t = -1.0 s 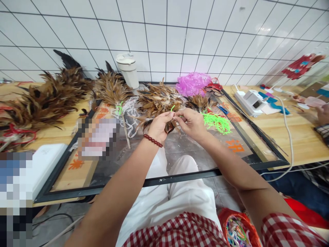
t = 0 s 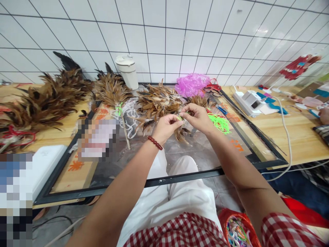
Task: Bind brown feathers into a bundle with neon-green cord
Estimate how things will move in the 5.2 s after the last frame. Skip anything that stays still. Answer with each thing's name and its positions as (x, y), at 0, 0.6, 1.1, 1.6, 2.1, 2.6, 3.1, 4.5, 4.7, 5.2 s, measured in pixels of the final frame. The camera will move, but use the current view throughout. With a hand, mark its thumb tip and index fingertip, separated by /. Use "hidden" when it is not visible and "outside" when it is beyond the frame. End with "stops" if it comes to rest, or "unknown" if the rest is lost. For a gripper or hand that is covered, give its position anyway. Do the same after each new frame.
brown feather bundle: (179, 130) (181, 128) (177, 126) (180, 123) (179, 122) (177, 122) (176, 123) (170, 122) stops
short neon-green cord: (179, 117) (176, 115) (174, 117) (184, 112) (181, 115) (180, 115) (176, 115) (170, 115) (170, 114) (172, 112)
left hand: (187, 122)/(181, 123) (176, 114)/(172, 115) (172, 110)/(168, 114) (179, 113)/(170, 113) (185, 120)/(178, 115) (180, 121)/(178, 121) (184, 120)/(180, 124) (171, 114)/(173, 108) (171, 114)/(172, 111) (168, 111)/(169, 110)
right hand: (180, 114)/(181, 115) (173, 118)/(177, 114) (174, 119)/(173, 120) (179, 112)/(178, 108) (180, 110)/(183, 114) (181, 111)/(182, 109) (180, 116)/(178, 110) (172, 125)/(172, 127) (173, 118)/(174, 123) (178, 111)/(179, 114)

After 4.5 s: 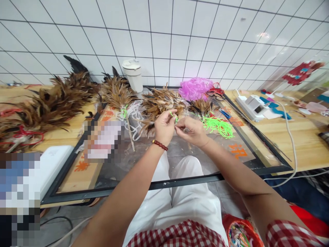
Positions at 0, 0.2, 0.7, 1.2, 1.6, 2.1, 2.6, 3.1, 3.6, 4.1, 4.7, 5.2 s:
brown feather bundle: (175, 125) (177, 125) (177, 124) (172, 125) (181, 128) (182, 129) (227, 94) (217, 103) (214, 105) stops
short neon-green cord: (175, 118) (176, 117) (177, 116) (172, 117) (182, 119) (179, 120) (222, 104) hidden hidden hidden hidden hidden
left hand: (176, 117)/(177, 111) (176, 117)/(177, 114) (173, 114)/(174, 113) (165, 107)/(162, 113) (181, 115)/(179, 116) (180, 120)/(181, 123) (179, 121)/(178, 120) (180, 122)/(179, 120) (174, 119)/(174, 118) (173, 119)/(173, 119) (175, 120)/(175, 120) (176, 122)/(177, 120)
right hand: (176, 129)/(177, 130) (178, 122)/(179, 126) (183, 114)/(184, 117) (179, 119)/(182, 123) (184, 116)/(185, 119) (182, 122)/(178, 120) (222, 104)/(222, 104) (215, 115)/(214, 115) (224, 107)/(224, 103) (189, 133)/(187, 130) (185, 123)/(186, 124) (185, 122)/(184, 123)

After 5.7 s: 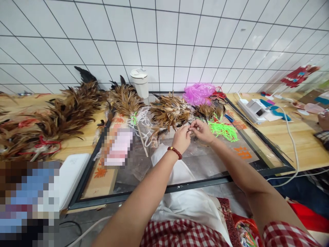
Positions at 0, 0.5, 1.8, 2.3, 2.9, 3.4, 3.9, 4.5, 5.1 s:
small bunch of loose brown feathers: (190, 129) (190, 130) (182, 128) (186, 127) (185, 131) (183, 130) (183, 129) (187, 130) (177, 125)
left hand: (189, 132)/(193, 128) (188, 132)/(191, 133) (183, 124)/(184, 126) (187, 125)/(187, 126) (189, 125)/(187, 128) (185, 123)/(183, 126) (184, 121)/(183, 124) (188, 124)/(186, 127) (180, 119)/(178, 122)
right hand: (190, 129)/(191, 129) (191, 127)/(192, 123) (200, 132)/(199, 132) (195, 126)/(188, 127) (198, 127)/(192, 123) (199, 125)/(198, 126) (187, 132)/(188, 132) (191, 127)/(192, 130) (193, 127)/(190, 126)

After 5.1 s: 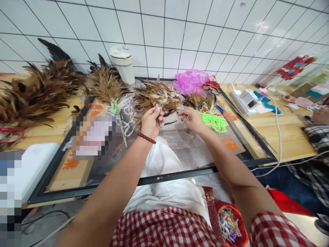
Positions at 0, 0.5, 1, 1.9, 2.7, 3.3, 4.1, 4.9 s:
small bunch of loose brown feathers: (160, 114) (166, 116) (171, 121) (173, 122) (176, 123) (171, 119) (165, 116) (168, 118)
left hand: (163, 106)/(162, 110) (168, 113)/(168, 114) (176, 118)/(175, 122) (178, 118)/(177, 123) (179, 118)/(178, 122) (175, 117)/(174, 121) (169, 111)/(169, 116) (171, 113)/(170, 117)
right hand: (179, 117)/(177, 116) (178, 120)/(176, 121) (180, 115)/(176, 115) (178, 116)/(177, 118) (183, 125)/(180, 128) (186, 113)/(179, 111) (180, 115)/(180, 117) (172, 120)/(171, 121)

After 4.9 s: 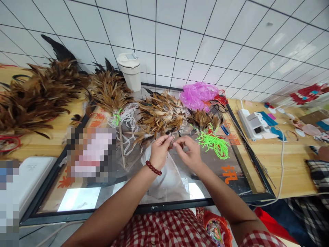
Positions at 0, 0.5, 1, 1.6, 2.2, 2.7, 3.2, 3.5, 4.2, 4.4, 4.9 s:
small bunch of loose brown feathers: (171, 141) (175, 144) (177, 144) (178, 145) (173, 143) (168, 142) (165, 142) (166, 143) (173, 146) (173, 146) (174, 149)
left hand: (175, 137)/(173, 138) (179, 141)/(178, 142) (180, 142)/(179, 144) (182, 143)/(181, 146) (178, 140)/(177, 143) (172, 136)/(172, 137) (165, 133)/(164, 135) (168, 134)/(167, 136) (176, 140)/(174, 144) (177, 140)/(175, 143) (181, 142)/(179, 145)
right hand: (175, 145)/(174, 145) (179, 139)/(178, 140) (180, 138)/(179, 140) (181, 138)/(181, 141) (180, 143)/(173, 135) (182, 138)/(182, 140) (180, 139)/(182, 134) (186, 137)/(184, 139) (180, 138)/(179, 139) (182, 138)/(182, 141) (179, 141)/(179, 144)

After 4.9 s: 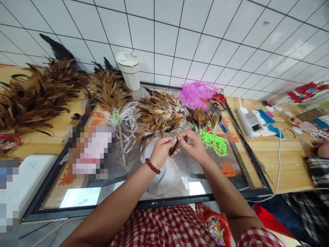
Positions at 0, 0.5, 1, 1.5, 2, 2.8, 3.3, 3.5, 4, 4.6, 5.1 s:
small bunch of loose brown feathers: (173, 146) (173, 147) (167, 142) (164, 141) (168, 143) (169, 129) (170, 130) (170, 129) (177, 135) (184, 143) (170, 128)
left hand: (180, 139)/(178, 142) (180, 141)/(178, 145) (173, 135)/(172, 137) (168, 132)/(167, 134) (172, 134)/(170, 135) (169, 122)/(168, 124) (173, 126)/(172, 127) (172, 127)/(172, 129) (179, 136)/(182, 135) (183, 144)/(188, 143) (172, 127)/(172, 128)
right hand: (178, 138)/(178, 141) (179, 138)/(177, 138) (183, 135)/(177, 132) (180, 136)/(182, 135) (174, 144)/(174, 144) (173, 125)/(170, 127) (172, 126)/(172, 128) (173, 128)/(171, 128) (161, 122)/(161, 120) (150, 140)/(145, 140) (159, 121)/(158, 119)

